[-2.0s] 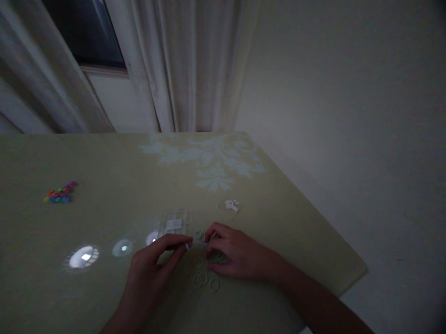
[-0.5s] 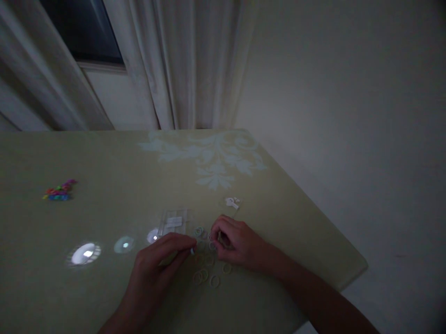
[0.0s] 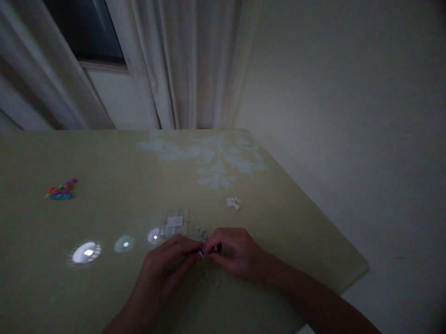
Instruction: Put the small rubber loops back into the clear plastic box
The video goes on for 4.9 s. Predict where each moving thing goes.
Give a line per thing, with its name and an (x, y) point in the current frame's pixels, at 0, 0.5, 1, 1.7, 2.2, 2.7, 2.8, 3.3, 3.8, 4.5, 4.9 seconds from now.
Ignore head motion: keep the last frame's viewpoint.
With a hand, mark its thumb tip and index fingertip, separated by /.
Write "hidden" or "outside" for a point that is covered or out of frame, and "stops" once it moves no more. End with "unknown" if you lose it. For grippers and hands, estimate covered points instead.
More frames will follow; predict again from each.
bunch of light blue-green rubber loops: (201, 252) (197, 244) (195, 247) (192, 246) (189, 243) (194, 244) (194, 246) (189, 242) (193, 246) (197, 247) (199, 250)
left hand: (196, 252)/(204, 250) (189, 246)/(197, 244) (186, 246)/(194, 243) (188, 247)/(194, 240) (184, 246)/(188, 241) (187, 244)/(194, 241) (187, 246)/(194, 243) (184, 245)/(191, 239) (187, 246)/(194, 242) (191, 248)/(199, 243) (191, 247)/(202, 246)
right hand: (207, 257)/(205, 255) (204, 249)/(204, 244) (206, 254)/(207, 249) (211, 231)/(212, 233) (198, 239)/(197, 232) (200, 246)/(200, 242) (199, 253)/(198, 248) (199, 240)/(199, 235) (204, 236)/(205, 237) (232, 249)/(232, 247) (233, 250)/(231, 249)

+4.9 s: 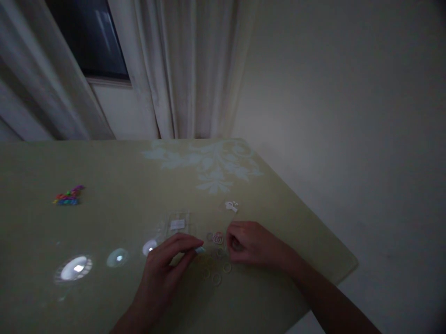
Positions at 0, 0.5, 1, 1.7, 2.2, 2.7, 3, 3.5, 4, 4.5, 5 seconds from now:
bunch of light blue-green rubber loops: (200, 250) (203, 257) (198, 252) (199, 253) (200, 253) (198, 252) (199, 253) (204, 262) (204, 261) (203, 253) (178, 231)
left hand: (193, 247)/(203, 245) (199, 255)/(205, 253) (194, 251)/(200, 247) (191, 251)/(202, 247) (193, 251)/(201, 247) (192, 250)/(201, 248) (190, 250)/(202, 248) (199, 257)/(207, 257) (199, 258)/(208, 254) (199, 255)/(207, 248) (174, 233)/(179, 229)
right hand: (232, 251)/(230, 250) (205, 259)/(208, 254) (222, 248)/(220, 247) (219, 251)/(218, 250) (224, 253)/(222, 252) (224, 250)/(221, 247) (221, 248)/(220, 246) (214, 258)/(216, 255) (207, 259)/(209, 256) (201, 263)/(207, 255) (206, 250)/(210, 246)

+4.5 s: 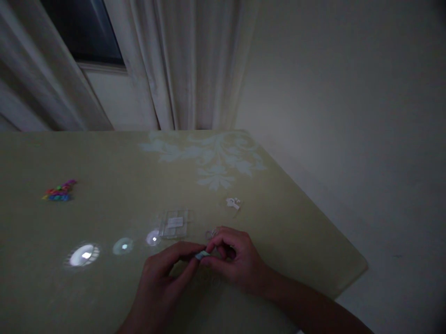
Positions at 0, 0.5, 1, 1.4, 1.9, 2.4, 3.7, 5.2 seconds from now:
bunch of light blue-green rubber loops: (202, 254) (175, 230) (172, 228) (169, 227) stops
left hand: (198, 256)/(206, 250) (171, 232)/(176, 229) (152, 237)/(168, 227) (152, 238)/(174, 223) (164, 213)/(164, 221) (162, 211)/(164, 216) (162, 214)/(165, 218) (157, 218)/(161, 221)
right hand: (199, 266)/(207, 256) (205, 252)/(209, 246) (219, 230)/(220, 239) (217, 233)/(218, 242) (217, 238)/(217, 246) (218, 235)/(218, 243) (222, 228)/(220, 237) (224, 227)/(222, 235)

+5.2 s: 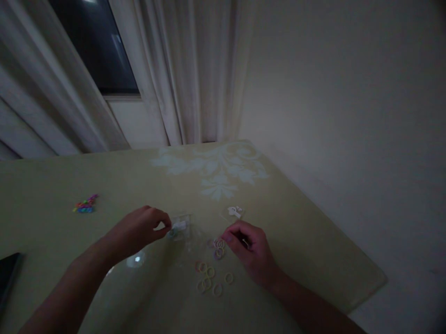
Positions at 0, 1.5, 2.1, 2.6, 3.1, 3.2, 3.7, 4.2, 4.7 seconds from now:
bunch of yellow rubber loops: (207, 278) (204, 266) (194, 260) (204, 274) (199, 271) (199, 268) (201, 269) (205, 276) (199, 269)
left hand: (165, 227)/(168, 230) (194, 263)/(205, 262) (189, 259)/(195, 257) (196, 272)/(206, 270) (193, 268)/(205, 264) (194, 267)/(205, 263) (194, 267)/(203, 269) (195, 272)/(206, 273) (193, 268)/(202, 265)
right hand: (224, 234)/(223, 243) (209, 266)/(210, 263) (210, 292)/(211, 284) (210, 273)/(210, 268) (234, 272)/(232, 271) (234, 274)/(232, 274) (229, 270)/(228, 267) (207, 278)/(209, 272) (224, 252)/(222, 252)

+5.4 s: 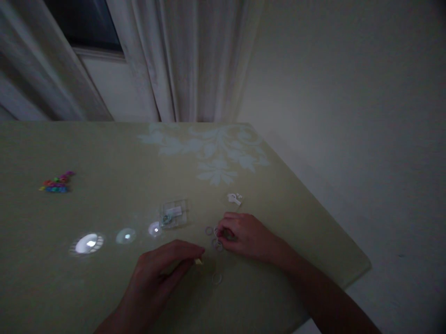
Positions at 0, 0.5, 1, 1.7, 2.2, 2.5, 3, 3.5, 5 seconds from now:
bunch of yellow rubber loops: (199, 262) (200, 261) (199, 258) (198, 255) (191, 245) (164, 207) (168, 206) stops
bunch of pale pink rubber loops: (218, 231) (218, 231) (218, 231) (218, 231) (218, 231) (218, 231) (218, 231) (217, 232) (204, 248)
left hand: (190, 256)/(203, 255) (192, 257)/(201, 259) (192, 257)/(201, 255) (190, 255)/(202, 249) (180, 241)/(190, 239) (162, 205)/(169, 208) (155, 204)/(166, 206) (154, 209)/(171, 202) (202, 251)/(203, 252)
right hand: (222, 239)/(220, 239) (216, 247)/(215, 242) (203, 265)/(206, 259) (204, 262)/(206, 256) (207, 249)/(207, 248) (216, 226)/(215, 227) (219, 230)/(217, 228) (217, 234)/(215, 230) (204, 249)/(208, 251)

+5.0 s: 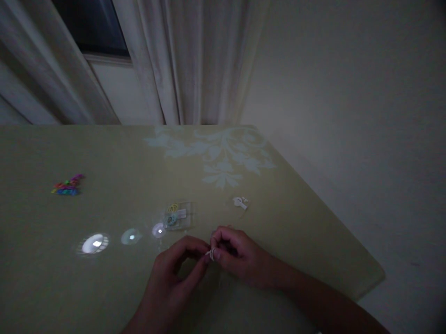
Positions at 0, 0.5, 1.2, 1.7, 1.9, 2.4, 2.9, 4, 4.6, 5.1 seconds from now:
left hand: (208, 256)/(210, 257) (214, 258)/(208, 261) (215, 262)/(206, 268) (217, 265)/(203, 275) (218, 267)/(203, 276) (215, 264)/(211, 268) (212, 257)/(210, 265) (208, 252)/(206, 253) (207, 254)/(207, 254) (202, 254)/(209, 249)
right hand: (211, 255)/(215, 256) (209, 251)/(213, 248) (211, 260)/(211, 256) (214, 267)/(216, 263) (216, 268)/(219, 262) (214, 263)/(211, 255) (217, 255)/(218, 253) (215, 249)/(212, 246) (217, 255)/(212, 251) (212, 259)/(208, 255)

